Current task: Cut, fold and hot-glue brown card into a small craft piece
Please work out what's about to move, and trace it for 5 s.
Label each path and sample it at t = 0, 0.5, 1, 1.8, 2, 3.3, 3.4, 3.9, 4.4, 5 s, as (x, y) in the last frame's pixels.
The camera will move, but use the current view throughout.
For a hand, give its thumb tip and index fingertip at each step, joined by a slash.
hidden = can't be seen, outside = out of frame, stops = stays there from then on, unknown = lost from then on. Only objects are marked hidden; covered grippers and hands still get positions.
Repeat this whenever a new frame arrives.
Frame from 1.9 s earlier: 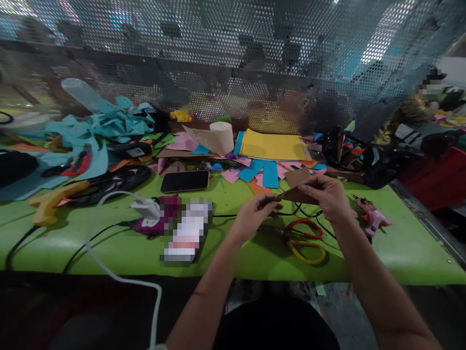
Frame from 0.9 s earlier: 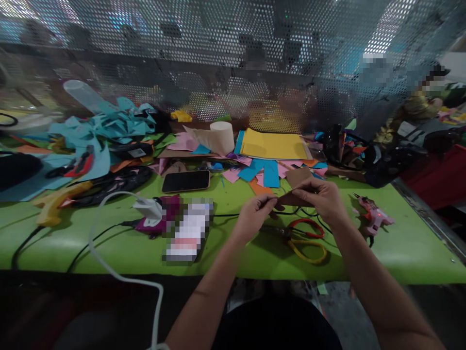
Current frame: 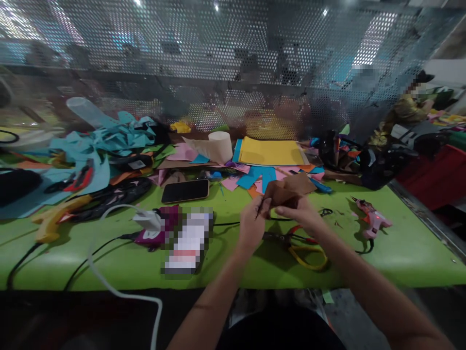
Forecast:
folded brown card: (277, 194) (278, 194) (282, 201) (269, 191) (270, 192) (270, 193) (269, 192) (259, 187) (264, 189) (273, 195)
scissors with red and yellow handles: (293, 242) (293, 242) (293, 242) (293, 242) (293, 242) (293, 242) (292, 242) (311, 232) (315, 218) (306, 222)
left hand: (269, 199)/(267, 212) (270, 200)/(267, 216) (274, 207)/(272, 218) (261, 195)/(262, 202) (266, 195)/(268, 199) (271, 200)/(268, 204) (267, 198)/(266, 201) (258, 194)/(259, 196) (263, 196)/(264, 197) (271, 202)/(271, 204)
right hand: (278, 205)/(278, 199) (287, 197)/(290, 198) (283, 199)/(284, 187) (300, 224)/(295, 219) (298, 228)/(292, 217) (307, 199)/(305, 205) (305, 233)/(296, 226) (324, 247)/(308, 223) (317, 236)/(309, 214) (305, 236)/(298, 218)

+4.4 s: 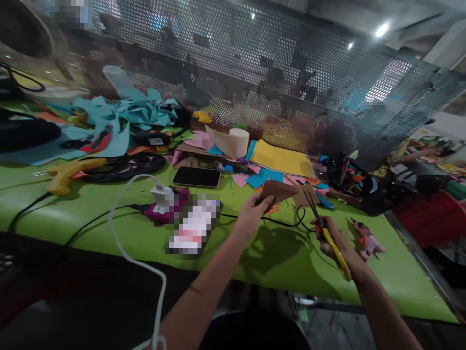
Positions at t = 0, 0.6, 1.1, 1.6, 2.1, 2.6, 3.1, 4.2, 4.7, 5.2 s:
folded brown card: (277, 191) (284, 198) (285, 201) (287, 204) (290, 209) (291, 211) (292, 217) (287, 208) (287, 214) (283, 209)
scissors with red and yellow handles: (322, 227) (314, 228) (318, 230) (321, 234) (320, 234) (318, 234) (316, 235) (319, 204) (322, 204) (318, 204)
left hand: (277, 197)/(274, 199) (283, 204)/(279, 206) (285, 206)/(280, 207) (285, 209)/(283, 209) (285, 214)/(285, 214) (287, 215)/(286, 216) (290, 221)/(289, 221) (280, 200)/(286, 217) (284, 216)/(291, 211) (285, 213)/(285, 206)
right hand: (319, 244)/(312, 223) (310, 241)/(302, 225) (315, 247)/(306, 228) (315, 251)/(311, 233) (315, 253)/(311, 233) (313, 249)/(310, 235) (311, 250)/(308, 234) (302, 212)/(310, 201) (304, 212)/(312, 200) (303, 206)/(307, 200)

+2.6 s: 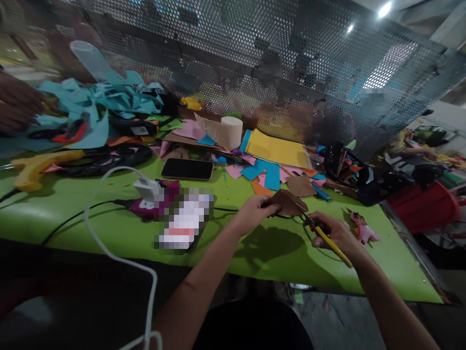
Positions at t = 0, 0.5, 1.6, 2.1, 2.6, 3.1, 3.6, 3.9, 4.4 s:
folded brown card: (287, 203) (288, 210) (282, 201) (283, 206) (278, 201) (275, 203) (263, 193) stops
scissors with red and yellow handles: (315, 227) (313, 227) (316, 196) (319, 196) (315, 196) (301, 200) (294, 211) (288, 212) (289, 212)
left hand: (282, 207)/(281, 208) (285, 213)/(285, 213) (275, 193)/(282, 210) (280, 209)/(287, 203) (281, 206)/(281, 198) (281, 201)/(276, 198) (267, 189)/(260, 186) stops
right hand: (309, 241)/(306, 227) (307, 243)/(304, 226) (298, 204)/(307, 193) (300, 204)/(308, 192) (299, 198)/(303, 192) (285, 208)/(292, 195) (284, 215)/(281, 210) (278, 217)/(278, 213) (278, 218)/(283, 218)

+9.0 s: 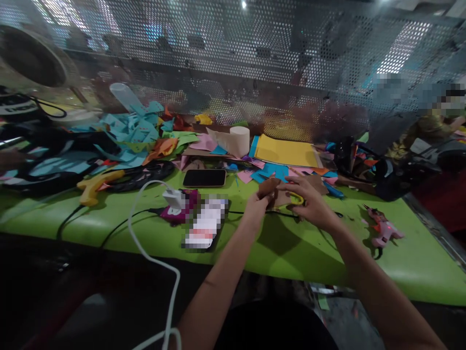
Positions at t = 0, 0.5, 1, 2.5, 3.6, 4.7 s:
folded brown card: (272, 191) (282, 191) (291, 189) (292, 196) (287, 196) (288, 196)
left hand: (278, 194)/(275, 188) (285, 200)/(284, 188) (287, 199)/(289, 197) (291, 201)/(292, 200) (281, 201)/(285, 201) (284, 200)/(285, 207)
right hand: (289, 203)/(280, 189) (285, 199)/(288, 201) (290, 196)/(294, 199) (297, 193)/(300, 201) (290, 200)/(292, 193) (290, 195)/(298, 198)

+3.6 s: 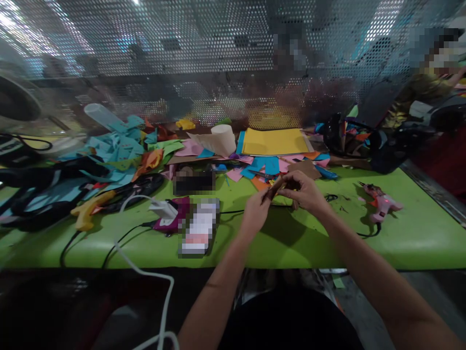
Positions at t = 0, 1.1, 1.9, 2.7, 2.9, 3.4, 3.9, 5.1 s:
right hand: (278, 191)/(280, 184) (278, 187)/(287, 188) (284, 182)/(287, 184) (286, 184)/(295, 187) (281, 189)/(289, 192) (282, 188)/(289, 190) (290, 180)/(294, 184) (290, 181)/(292, 183)

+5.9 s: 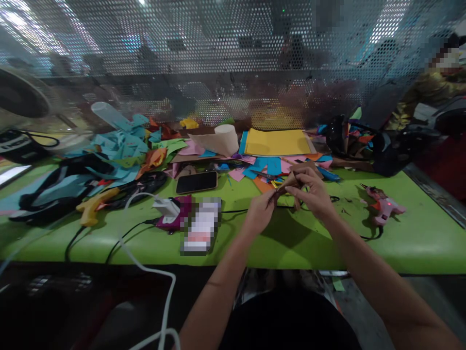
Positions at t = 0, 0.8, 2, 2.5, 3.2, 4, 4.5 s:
folded brown card: (285, 185) (284, 186) (281, 186) (282, 183) (280, 190) (276, 186) (275, 187)
left hand: (277, 195)/(283, 198) (277, 194)/(277, 193) (279, 193)/(281, 196) (279, 191)/(280, 199) (279, 192)/(279, 199) (276, 189)/(275, 192) (274, 185)/(274, 188)
right hand: (287, 187)/(287, 186) (293, 180)/(293, 183) (284, 187)/(291, 191) (283, 188)/(289, 175) (280, 190)/(282, 186) (281, 188)/(287, 178) (280, 191)/(285, 190)

